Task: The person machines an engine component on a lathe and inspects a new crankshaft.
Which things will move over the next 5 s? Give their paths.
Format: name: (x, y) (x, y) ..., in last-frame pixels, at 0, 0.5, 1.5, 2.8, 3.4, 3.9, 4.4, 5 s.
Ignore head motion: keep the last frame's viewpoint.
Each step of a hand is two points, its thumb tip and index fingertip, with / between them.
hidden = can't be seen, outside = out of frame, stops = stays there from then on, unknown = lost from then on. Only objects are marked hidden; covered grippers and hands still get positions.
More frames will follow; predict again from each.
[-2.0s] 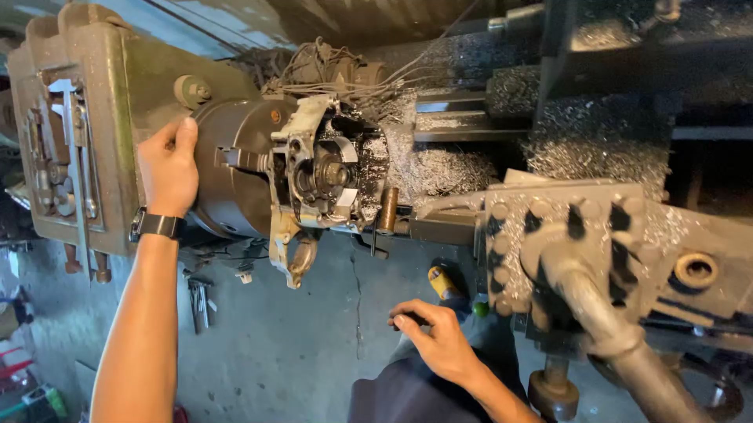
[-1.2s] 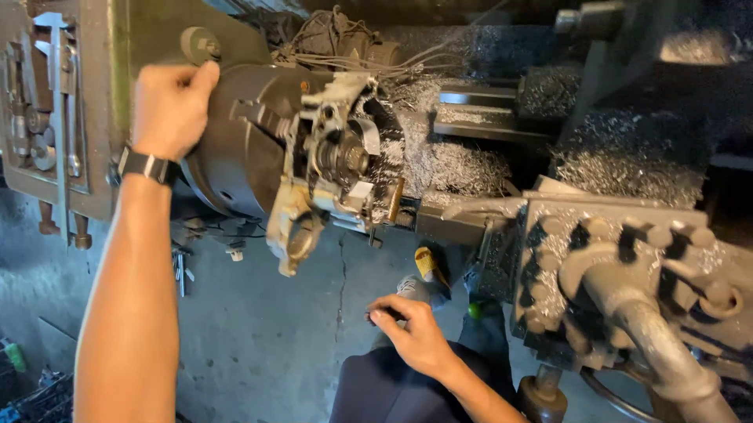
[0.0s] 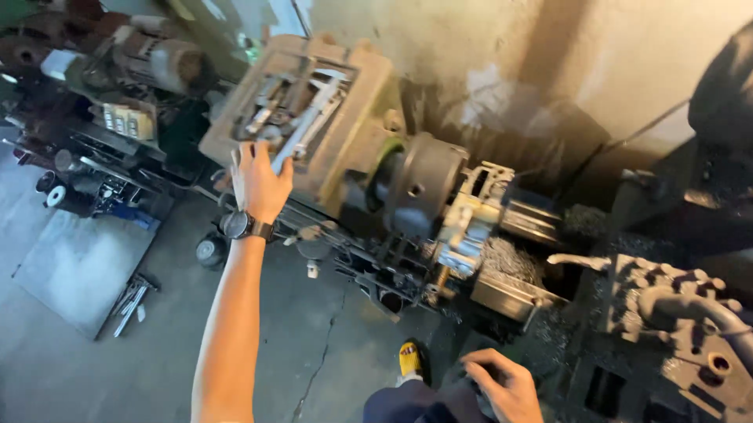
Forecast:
steel vernier caliper: (308, 118) (317, 118) (621, 195) (541, 183) (539, 184) (541, 186) (543, 185) (535, 186)
left hand: (286, 154)/(272, 147) (278, 190)/(268, 184) (514, 294)/(517, 291) (496, 254)/(504, 248) (494, 256)/(500, 248) (498, 258)/(503, 248) (496, 254)/(503, 246) (494, 255)/(496, 246)
right hand: (471, 366)/(467, 363) (443, 372)/(441, 367) (597, 217)/(558, 177) (538, 178)/(519, 165) stops

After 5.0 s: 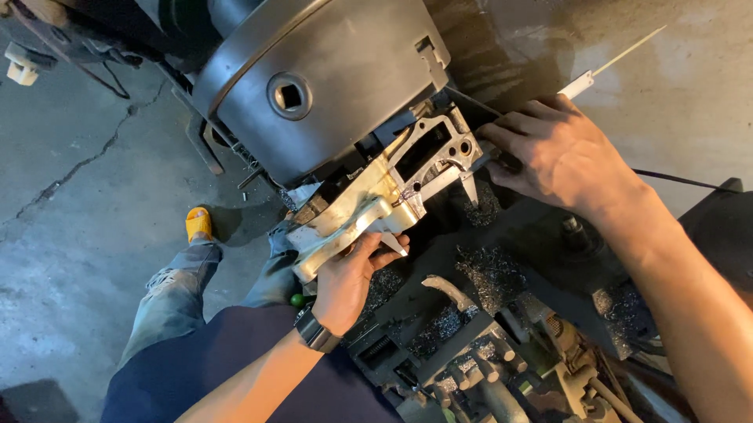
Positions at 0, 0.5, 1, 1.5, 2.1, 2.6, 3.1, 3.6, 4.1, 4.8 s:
right hand: (495, 171)/(489, 129) (495, 169)/(489, 127) (491, 169)/(487, 131) (490, 173)/(483, 128) (494, 176)/(484, 131) (492, 178)/(484, 129) (490, 178)/(483, 130) (504, 179)/(504, 148) (497, 179)/(491, 129) (479, 169)/(480, 140)

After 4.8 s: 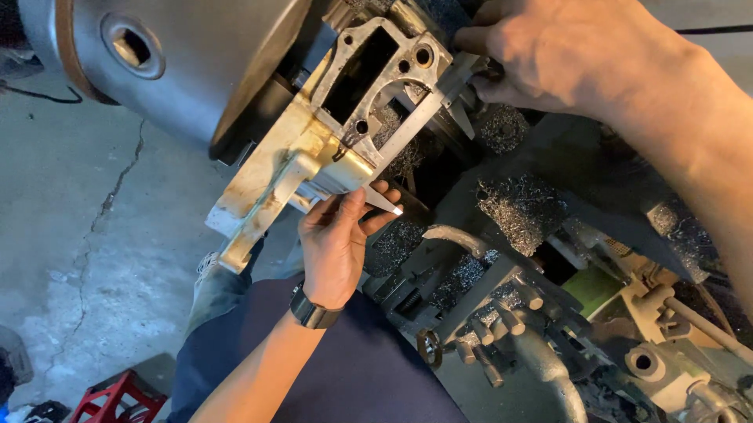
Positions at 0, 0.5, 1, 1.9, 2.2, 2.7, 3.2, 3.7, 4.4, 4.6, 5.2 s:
steel vernier caliper: (456, 80) (455, 75) (463, 65) (464, 75) (465, 71) (463, 73) (462, 75) (502, 89) hidden outside hidden
left hand: (355, 196)/(366, 179) (353, 195)/(365, 180) (354, 192)/(368, 179) (356, 188)/(368, 166) (358, 189)/(371, 166) (356, 188)/(369, 165) (357, 189)/(369, 164) (386, 215)/(400, 212) unknown
right hand: (470, 86)/(466, 45) (475, 78)/(464, 36) (493, 85)/(468, 19) (491, 87)/(471, 21) (491, 81)/(471, 22) (489, 75)/(470, 19) (490, 72)/(471, 19) (534, 110)/(508, 36) outside unknown

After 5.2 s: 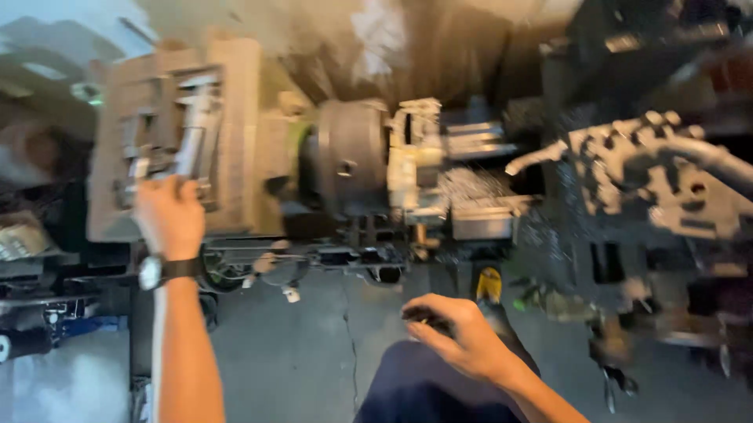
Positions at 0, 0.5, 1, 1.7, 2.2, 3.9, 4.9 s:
steel vernier caliper: (192, 147) (186, 171) stops
round steel lathe chuck: (351, 159) (356, 140) (345, 146) (336, 150) (376, 155) (316, 169) (316, 169)
aluminium engine crankcase half: (416, 162) (436, 145) (415, 152) (395, 151) (433, 143) (402, 158) (402, 158)
large lathe carriage handwheel: hidden (682, 327) (682, 327) (682, 327) hidden (613, 333) (609, 329)
cross-slide crank with round dial: hidden (623, 336) (623, 336) (623, 336) (623, 336) (623, 336) (573, 349)
lathe carriage with tool post: (629, 165) (629, 165) (629, 165) (629, 165) (629, 165) (452, 169) (491, 167)
left hand: (189, 189)/(179, 188) (320, 112)/(309, 101) (300, 118)/(291, 124) (330, 251)/(337, 253) (293, 302)/(309, 301) (590, 344)/(579, 333) (563, 349)/(547, 343)
right hand: (412, 328)/(409, 313) (483, 255)/(477, 254) (451, 209)/(453, 172) (404, 212)/(399, 198) (323, 118)/(330, 88) (580, 338)/(580, 336) (627, 359)/(624, 357)

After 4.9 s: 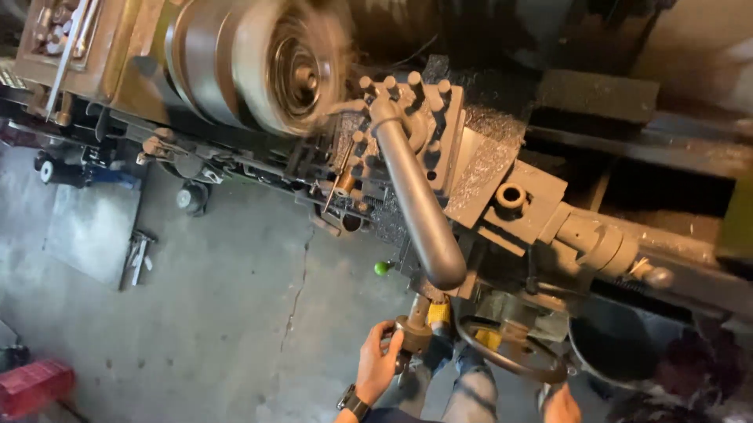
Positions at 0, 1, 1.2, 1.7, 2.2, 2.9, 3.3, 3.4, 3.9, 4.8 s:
large lathe carriage handwheel: (512, 349) (508, 346) (502, 341) (498, 349) (496, 343) (493, 341) (492, 342) (495, 343) (493, 342) (501, 346)
lathe carriage with tool post: (406, 132) (410, 130) (407, 123) (391, 128) (388, 122) (389, 114) (391, 113) stops
left hand: (398, 333)/(394, 323) (419, 353)/(424, 344) (414, 348)/(417, 343) (419, 355)/(407, 339) (508, 349)/(509, 357) (484, 335)/(487, 339) (475, 327)/(479, 330) (474, 326)/(477, 327) (500, 340)/(499, 341) (479, 332)/(480, 338)
right hand: (504, 380)/(506, 378) (476, 330)/(482, 330) (522, 353)/(518, 353) (531, 379)/(534, 366) (517, 374)/(533, 372) (512, 374)/(527, 363) (518, 377)/(528, 377) (516, 377)/(529, 380) (501, 373)/(525, 371) (528, 376)/(533, 356)

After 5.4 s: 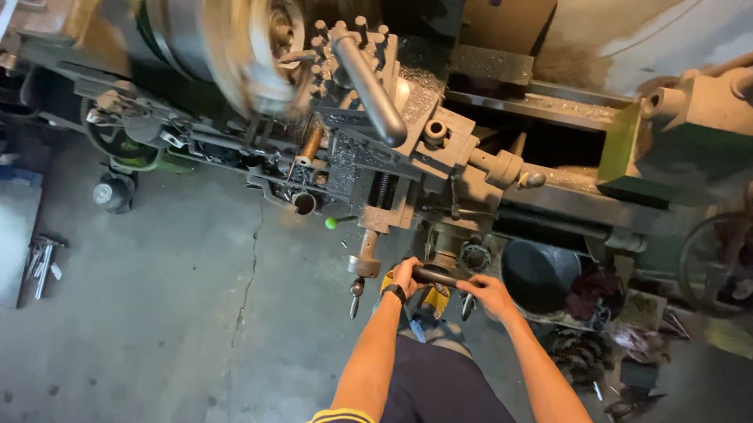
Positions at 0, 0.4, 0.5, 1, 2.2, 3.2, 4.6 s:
left hand: (418, 259)/(419, 262) (415, 266)/(421, 275) (418, 280)/(419, 286) (353, 284)/(335, 267) (377, 277)/(375, 277) (438, 286)/(422, 273) (461, 287)/(454, 280)
right hand: (459, 285)/(466, 289) (453, 282)/(466, 286) (452, 282)/(465, 285) (441, 280)/(463, 282) (469, 276)/(479, 278) (474, 277)/(476, 281) (470, 275)/(469, 281)

